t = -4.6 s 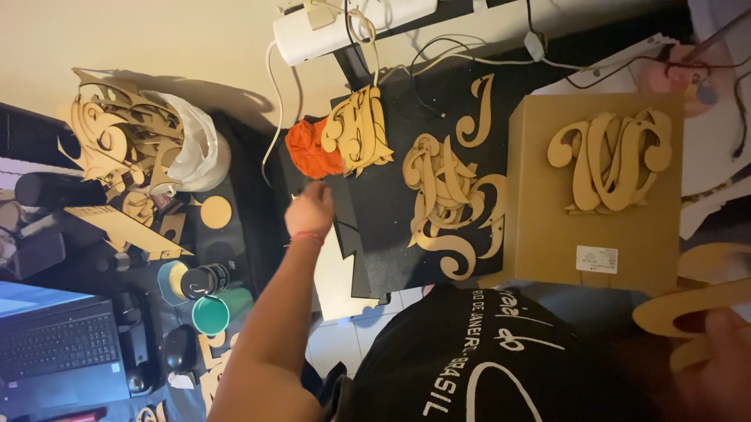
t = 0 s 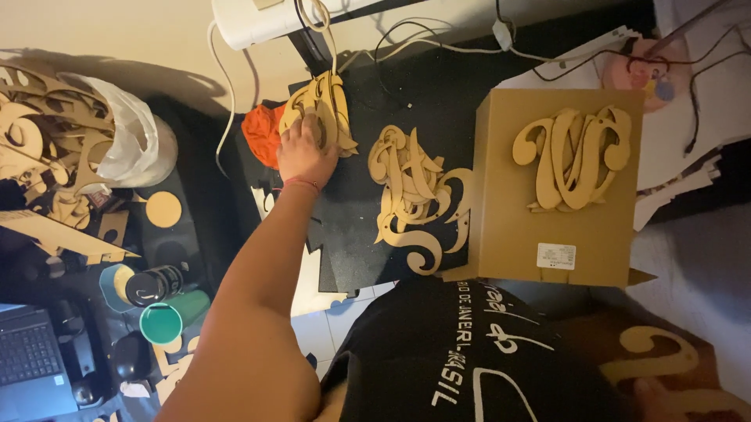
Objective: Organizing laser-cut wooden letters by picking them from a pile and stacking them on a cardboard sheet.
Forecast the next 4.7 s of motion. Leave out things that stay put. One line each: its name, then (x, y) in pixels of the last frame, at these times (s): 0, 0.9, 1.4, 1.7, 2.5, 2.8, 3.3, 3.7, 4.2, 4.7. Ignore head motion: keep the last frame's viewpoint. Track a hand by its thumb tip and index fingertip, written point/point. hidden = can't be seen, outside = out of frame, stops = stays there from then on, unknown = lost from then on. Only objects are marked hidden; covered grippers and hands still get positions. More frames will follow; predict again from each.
large wooden letter U: (663, 369) (682, 263) outside outside (639, 323) (641, 330) (644, 339) (644, 347) (635, 346) (651, 346)
wooden script letter H: (411, 173) (411, 173) (411, 173) (407, 176) (412, 179) (351, 175) (322, 121) (317, 119) (310, 122) (310, 122)
left hand: (336, 146)/(311, 115) (543, 292)/(537, 280) (432, 256)/(425, 249) (415, 218)/(387, 210) (399, 214)/(384, 222) (329, 220)/(334, 221) (308, 158)/(312, 156) (305, 152)/(306, 160) (405, 199)/(397, 186) (417, 192)/(407, 192)
right hand: (699, 389)/(690, 381) (651, 307)/(635, 285) (719, 315)/(700, 294) (733, 320)/(713, 298) (608, 340)/(605, 308) (606, 351)/(619, 319) (608, 357)/(608, 337) (604, 367)/(611, 343) (597, 363)/(598, 345) (612, 370)/(610, 352)

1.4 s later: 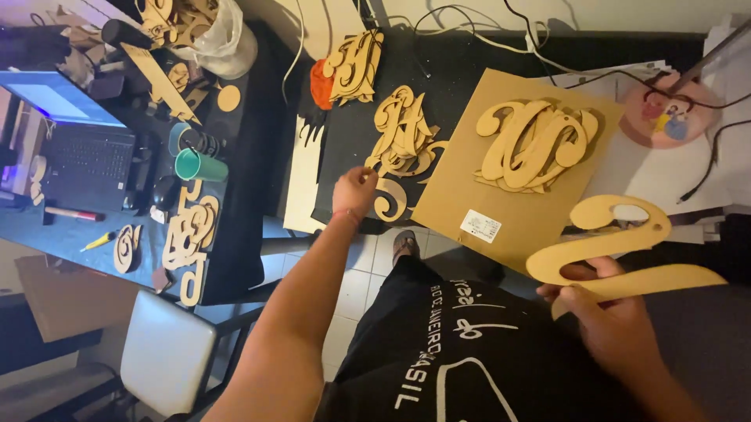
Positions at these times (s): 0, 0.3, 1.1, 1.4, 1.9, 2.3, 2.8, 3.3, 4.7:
large wooden letter U: (616, 252) (632, 285) (486, 259) (481, 261) (493, 285) (486, 287) (475, 278) (489, 285) (493, 236)
wooden script letter H: (402, 132) (401, 129) (402, 131) (358, 113) (359, 68) (352, 62) (346, 62) stops
wooden script letter G: hidden hidden hidden (395, 119) (395, 119) (395, 119) (395, 119) (396, 109) (345, 149)
left hand: (373, 175)/(376, 175) (381, 151)/(367, 142) (372, 145)/(357, 147) (320, 131)/(324, 136) (329, 85)/(336, 88) (325, 75)/(326, 85) (380, 133)/(382, 126) (394, 134)/(389, 134) (335, 179)/(334, 174)
right hand: (567, 288)/(565, 271) (588, 306)/(585, 287) (455, 265)/(474, 250) (445, 268)/(477, 257) (459, 292)/(473, 283) (447, 292)/(470, 285) (440, 283)/(453, 276) (450, 293)/(462, 287) (475, 261)/(491, 252)

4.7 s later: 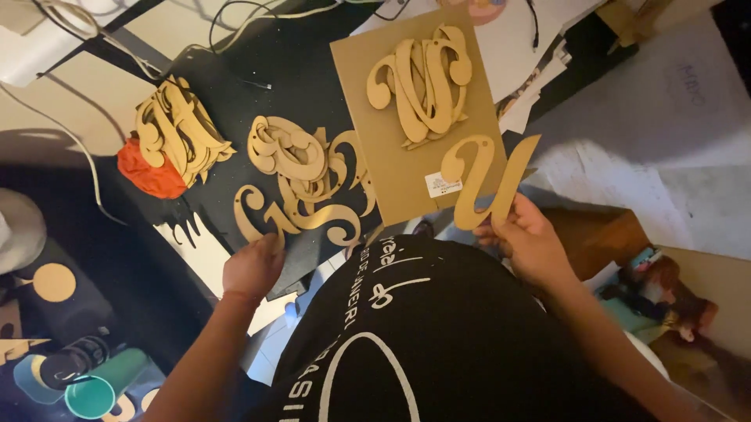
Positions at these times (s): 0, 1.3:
large wooden letter U: (487, 182) (511, 150)
wooden script letter G: (263, 217) (279, 220)
left hand: (283, 252)/(277, 249) (310, 257)/(295, 240)
right hand: (496, 214)/(493, 195) (527, 177)/(521, 163)

